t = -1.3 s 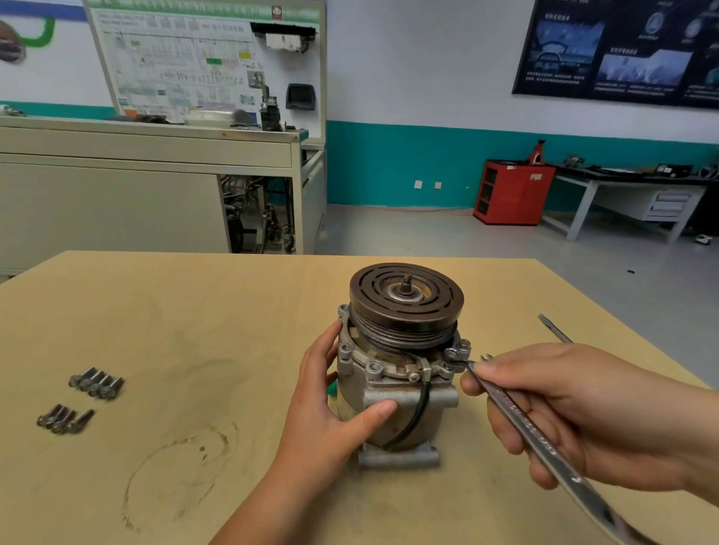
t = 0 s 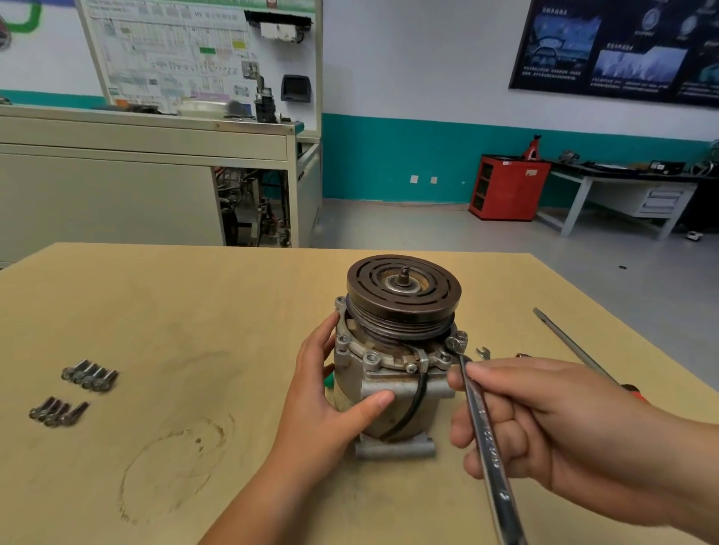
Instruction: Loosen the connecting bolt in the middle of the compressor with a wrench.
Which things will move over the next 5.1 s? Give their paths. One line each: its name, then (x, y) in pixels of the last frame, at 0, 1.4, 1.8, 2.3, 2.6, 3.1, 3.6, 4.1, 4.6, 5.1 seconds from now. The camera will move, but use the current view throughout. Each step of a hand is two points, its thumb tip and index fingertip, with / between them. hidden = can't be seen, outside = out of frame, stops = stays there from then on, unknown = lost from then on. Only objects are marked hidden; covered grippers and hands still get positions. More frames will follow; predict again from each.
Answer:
long offset ring wrench: (486, 444) (470, 438) (529, 435) (511, 310) (533, 431) (551, 438) (528, 315) (536, 445) (556, 432) (498, 320)
right hand: (478, 380)/(439, 392) (482, 370)/(463, 412) (451, 362)/(452, 393) (492, 309)/(497, 334) (510, 378)/(503, 395) (462, 361)/(461, 395) (516, 312)/(511, 337) (508, 383)/(472, 398) (468, 360)/(462, 413) (484, 319)/(473, 335)

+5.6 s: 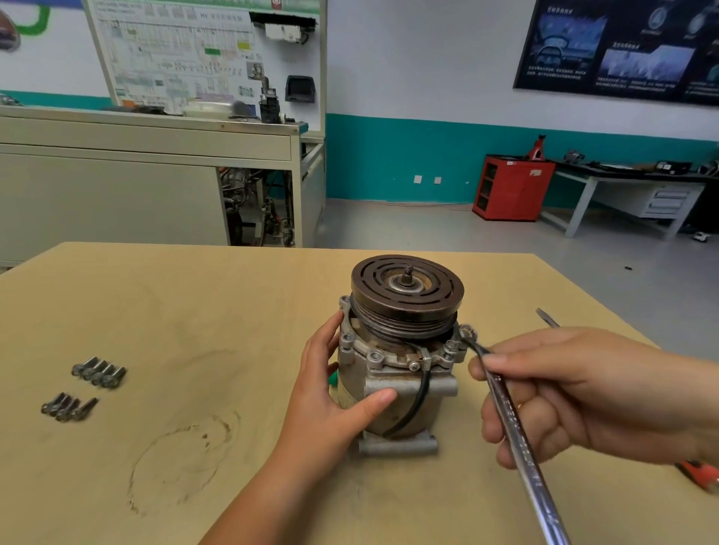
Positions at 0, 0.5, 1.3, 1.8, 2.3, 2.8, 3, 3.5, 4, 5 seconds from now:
metal compressor with pulley: (401, 354) (402, 355) (396, 357) (396, 357) (400, 358) (336, 341) (332, 337) stops
long offset ring wrench: (517, 438) (579, 400) (560, 411) (540, 411) stops
short hex bolt: (451, 347) (451, 347) (441, 348) (441, 348) (441, 348) (441, 348) (441, 348) (342, 330) (351, 327) (351, 330)
left hand: (396, 395)/(351, 310) (394, 398)/(350, 312) (607, 523)/(608, 441) (615, 515)/(585, 449) (371, 358)/(333, 317) (286, 323)/(281, 293) (296, 323)/(262, 285) (329, 327)/(342, 324) (335, 327)/(350, 315) (618, 509)/(639, 486)
right hand: (494, 377)/(474, 394) (478, 354)/(505, 396) (540, 369)/(526, 367) (530, 378)/(521, 365) (443, 319)/(408, 331) (380, 312)/(347, 317) (388, 307)/(387, 302) (337, 330)/(340, 324) (345, 332)/(343, 322) (527, 393)/(537, 401)

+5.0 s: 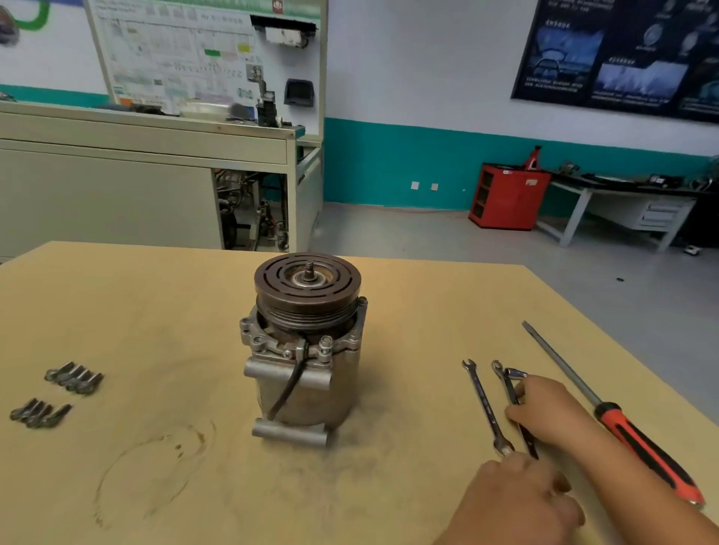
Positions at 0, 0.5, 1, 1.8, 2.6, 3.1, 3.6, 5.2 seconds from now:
long offset ring wrench: (522, 424) (396, 409) (348, 440) (388, 408) (372, 401) (330, 306) (532, 429) hidden
short hex bolt: (326, 345) (326, 345) (326, 345) (326, 345) (327, 341) (334, 340) (328, 342) outside
left hand: (588, 532)/(610, 509) (321, 348)/(315, 322) (310, 359)/(296, 336) (308, 372)/(298, 337) (308, 372)/(296, 335) (306, 372)/(294, 335) outside outside
right hand: (508, 408)/(517, 416) (389, 336)/(381, 360) (327, 351)/(323, 380) (377, 353)/(386, 371) (327, 334)/(325, 366) (350, 310)/(360, 325) (519, 392)/(508, 399) outside

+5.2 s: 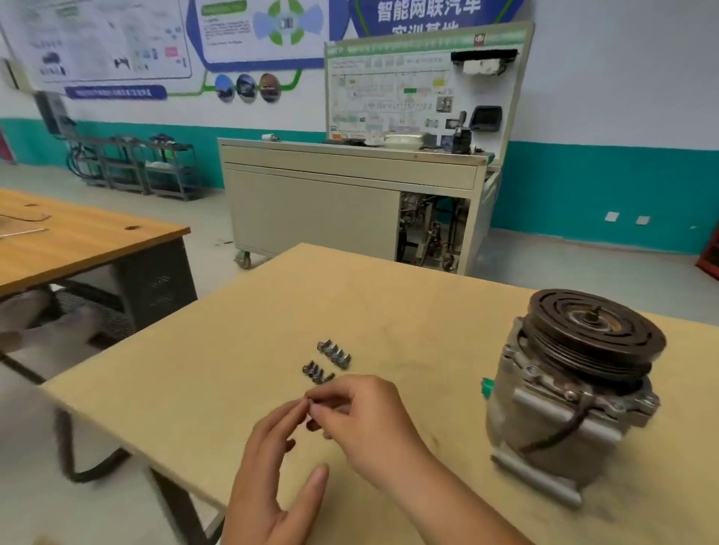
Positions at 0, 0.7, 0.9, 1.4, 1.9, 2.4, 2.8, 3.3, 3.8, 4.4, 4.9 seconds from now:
metal compressor with pulley: (573, 393) (573, 393) (573, 393) (573, 393) (571, 392) (661, 432) (717, 444) (706, 448) (708, 446) (693, 441) hidden
short hex bolt: (309, 402) (297, 383) (293, 377) (291, 380) (309, 389) stops
left hand: (343, 459)/(333, 381) (305, 417)/(316, 370) (394, 441)/(418, 390) (284, 385)/(289, 380) (563, 460)/(494, 359) (620, 426)/(537, 340) (649, 445)/(630, 391) (638, 435)/(623, 419) (644, 436)/(625, 429) (663, 465)/(572, 305) unknown
right hand: (317, 410)/(311, 405) (305, 397)/(309, 385) (457, 445)/(460, 450) (652, 352)/(638, 342) (643, 343)/(581, 330) outside outside outside outside outside unknown

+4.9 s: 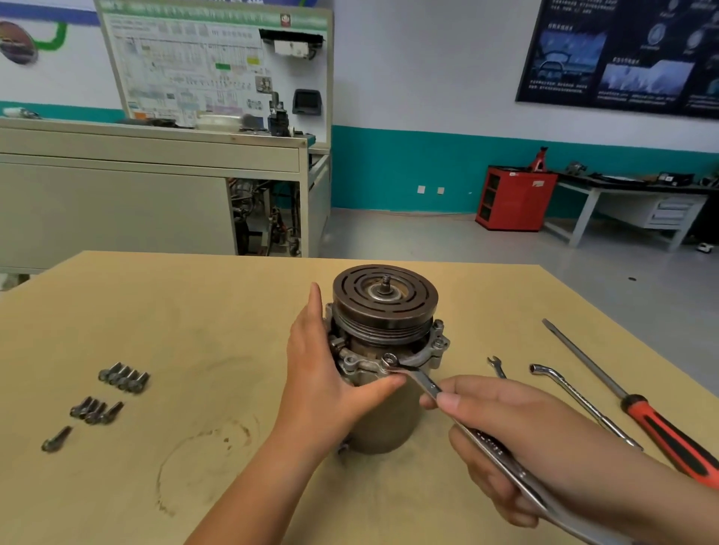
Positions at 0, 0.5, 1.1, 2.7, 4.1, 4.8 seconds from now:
metal compressor with pulley: hidden hidden (382, 354) (383, 350) (402, 356) (399, 357)
long offset ring wrench: hidden hidden (520, 394) (409, 448) (420, 432) (478, 337)

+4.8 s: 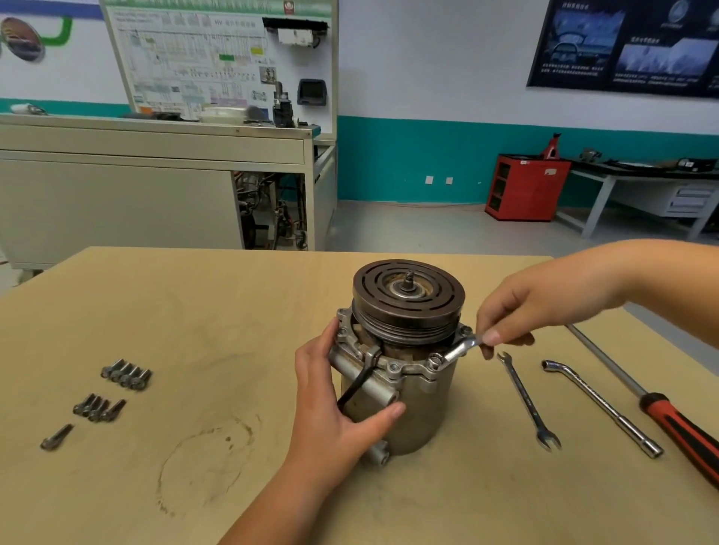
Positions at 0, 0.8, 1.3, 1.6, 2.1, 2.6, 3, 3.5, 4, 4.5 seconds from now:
long offset ring wrench: (485, 336) hidden hidden hidden (555, 351) (529, 440) (396, 440) (425, 452) (553, 365) (553, 442)

